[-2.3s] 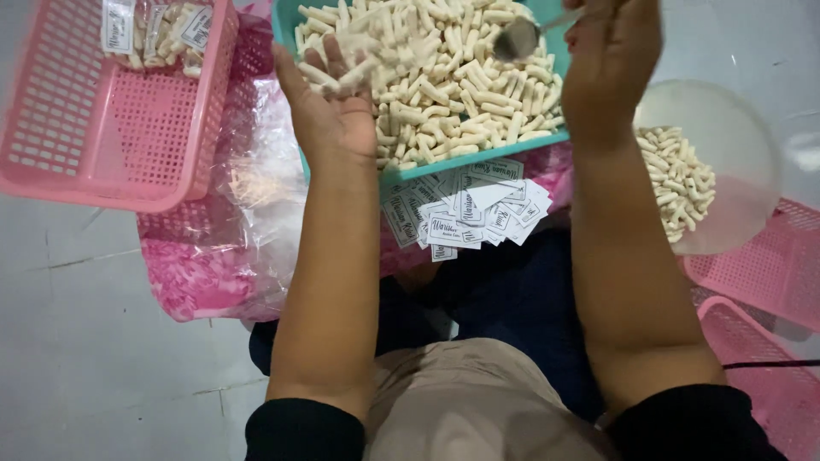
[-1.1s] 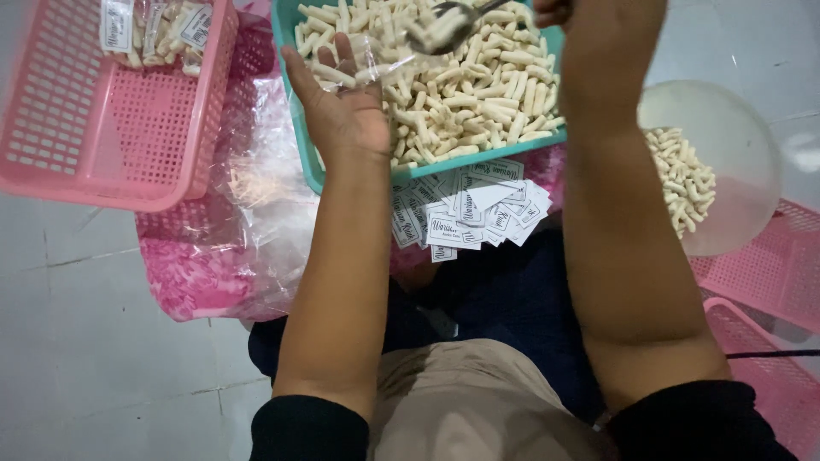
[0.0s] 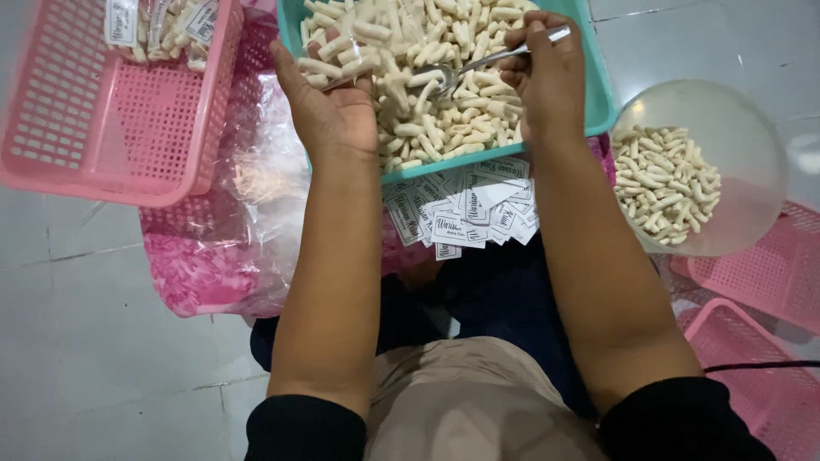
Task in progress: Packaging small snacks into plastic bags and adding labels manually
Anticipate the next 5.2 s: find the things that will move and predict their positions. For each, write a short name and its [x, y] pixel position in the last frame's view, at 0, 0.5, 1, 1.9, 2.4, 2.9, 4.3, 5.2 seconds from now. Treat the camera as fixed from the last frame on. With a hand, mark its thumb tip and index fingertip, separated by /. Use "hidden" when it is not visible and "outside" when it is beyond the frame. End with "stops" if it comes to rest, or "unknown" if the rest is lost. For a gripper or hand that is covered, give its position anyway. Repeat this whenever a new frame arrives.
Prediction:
metal spoon: [487, 60] [474, 6] [493, 7] [484, 70] [477, 8] hidden [463, 113] [463, 113]
small clear plastic bag: [352, 51] [363, 54] [358, 49] [349, 61] [359, 59] [365, 54] [452, 144] [432, 225]
left hand: [273, 54]/[311, 41] [286, 59]/[313, 42] [283, 61]/[313, 41] [267, 66]/[303, 51] [280, 67]/[308, 51] [290, 64]/[319, 50] [370, 193]/[403, 137] [430, 254]/[426, 220]
right hand: [537, 28]/[532, 17] outside outside [516, 39]/[506, 28] outside unknown

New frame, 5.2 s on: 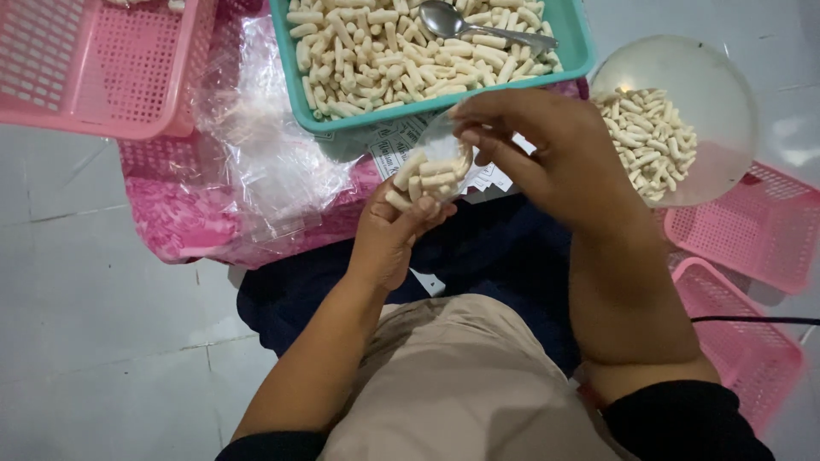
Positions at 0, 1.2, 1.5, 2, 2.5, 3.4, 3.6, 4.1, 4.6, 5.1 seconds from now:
small clear plastic bag: [433, 166] [419, 195] [420, 194] [418, 197] [474, 183] [433, 236] [432, 239] [443, 253] [420, 234] [395, 230]
left hand: [428, 201]/[424, 170] [407, 206]/[413, 174] [405, 205]/[412, 179] [399, 209]/[417, 183] [401, 229]/[409, 196] [426, 260]/[442, 242] [427, 263]/[443, 244] [441, 286]/[448, 251] [424, 263]/[423, 229] [408, 250]/[395, 218]
right hand: [466, 149]/[459, 114] [468, 172]/[453, 176] [461, 195]/[461, 177] [477, 224]/[477, 177] [501, 203]/[505, 192] [458, 226]/[450, 216] [455, 232]/[444, 210] [450, 235]/[449, 231] [501, 165]/[498, 163] [476, 154]/[469, 128]

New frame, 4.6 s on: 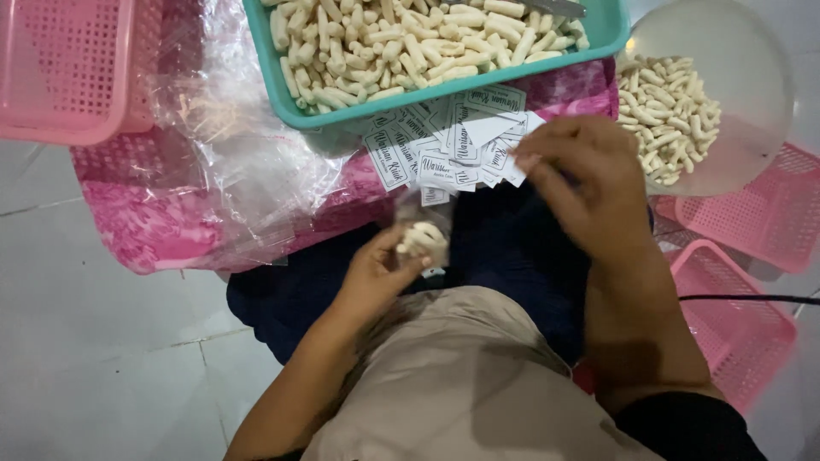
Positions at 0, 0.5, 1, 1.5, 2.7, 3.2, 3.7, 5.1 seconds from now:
small clear plastic bag: [422, 236] [394, 231] [399, 235] [399, 235] [407, 242] [413, 236] [419, 231] [433, 240]
white printed paper label: [492, 99] [492, 99] hidden hidden [520, 243] [441, 242] [453, 246] [440, 251]
left hand: [427, 267]/[424, 230] [409, 254]/[394, 218] [410, 257]/[396, 220] [405, 261]/[401, 226] [395, 253]/[388, 214] [390, 239]/[399, 218] [405, 245]/[407, 226] [403, 257]/[405, 241]
right hand: [516, 172]/[512, 169] [482, 150]/[475, 120] [492, 129]/[500, 109] [488, 125]/[513, 99] [539, 240]/[528, 225] [460, 236]/[466, 221] [454, 251]/[455, 230] [465, 249]/[466, 233]

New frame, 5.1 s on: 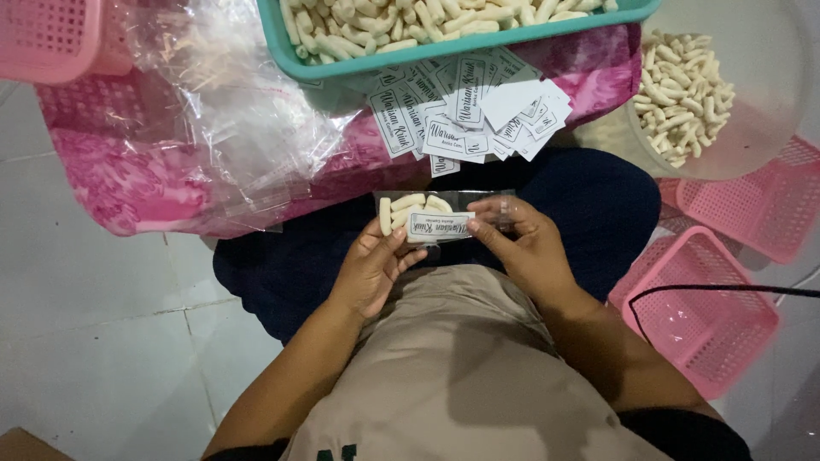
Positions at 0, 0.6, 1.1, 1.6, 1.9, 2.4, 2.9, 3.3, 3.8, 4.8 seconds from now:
small clear plastic bag: [433, 215] [432, 223] [436, 243] [450, 245] [435, 242] [428, 249] [431, 291] [431, 293] [435, 292] outside
white printed paper label: [441, 227] [420, 232] [429, 251] hidden hidden hidden hidden hidden hidden outside
left hand: [401, 232]/[404, 215] [402, 232]/[404, 223] [408, 243]/[424, 233] [438, 266]/[430, 220] [425, 242]/[423, 223] [408, 229]/[419, 218] [410, 264]/[418, 255] [410, 279]/[414, 270] [416, 272]/[419, 244] outside
right hand: [467, 226]/[470, 209] [461, 240]/[461, 222] [477, 260]/[460, 242] [456, 224]/[447, 200] [450, 229]/[451, 197] [442, 231]/[440, 220] [447, 267]/[443, 260] [467, 271]/[447, 277] [469, 282]/[449, 266] [451, 239]/[442, 206]

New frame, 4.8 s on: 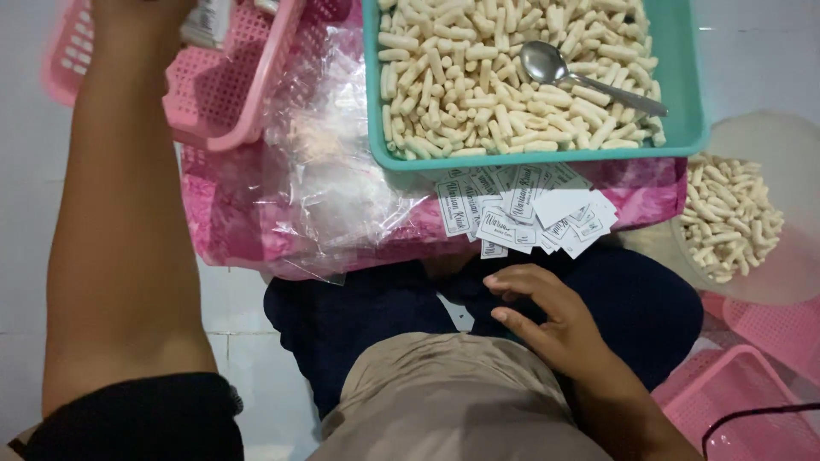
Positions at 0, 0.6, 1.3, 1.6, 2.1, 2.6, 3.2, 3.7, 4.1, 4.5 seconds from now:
small clear plastic bag: [205, 22] [236, 44] stops
white printed paper label: [209, 19] [241, 40] stops
small clear plastic bag: hidden hidden hidden hidden hidden [324, 226] [308, 231] [338, 286] [466, 238] [459, 271]
left hand: outside/[181, 1] outside [339, 200]/[328, 198] [350, 232]/[350, 200] [357, 212]/[334, 216] [335, 197]/[319, 211] [317, 220]/[301, 224] [345, 270]/[333, 295] [474, 306]/[467, 282] [462, 291]/[455, 286]
right hand: [498, 318]/[493, 286] [503, 316]/[497, 289] [488, 326]/[481, 308] [483, 328]/[475, 311] [459, 320]/[449, 300] [354, 264]/[349, 249] [348, 271]/[338, 243] [396, 288]/[382, 250] [493, 244]/[495, 240] [483, 271]/[480, 261]

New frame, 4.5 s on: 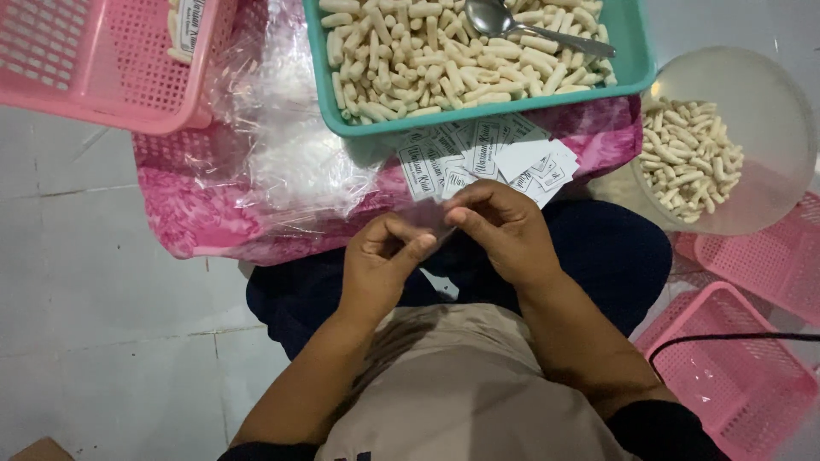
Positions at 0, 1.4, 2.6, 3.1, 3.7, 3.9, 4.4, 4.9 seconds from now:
metal spoon: [534, 31] [534, 31] [534, 31] [534, 31] [534, 31] [534, 31] [534, 31] [539, 49]
small clear plastic bag: [429, 220] [379, 228] [478, 75] [473, 49] [454, 38] [459, 30] [467, 62] [381, 75]
left hand: [435, 240]/[428, 237] [376, 210]/[377, 231] [487, 66]/[478, 79] [475, 57]/[465, 63] [493, 49]/[471, 61] [494, 11]/[480, 11] [437, 19]/[445, 19] [345, 28]/[362, 24]
right hand: [450, 217]/[447, 208] [466, 212]/[454, 205] [590, 83]/[558, 76] [562, 50]/[583, 11] [529, 60]/[539, 34] [537, 54]/[535, 53] [528, 54]/[534, 35] [572, 72]/[584, 60]

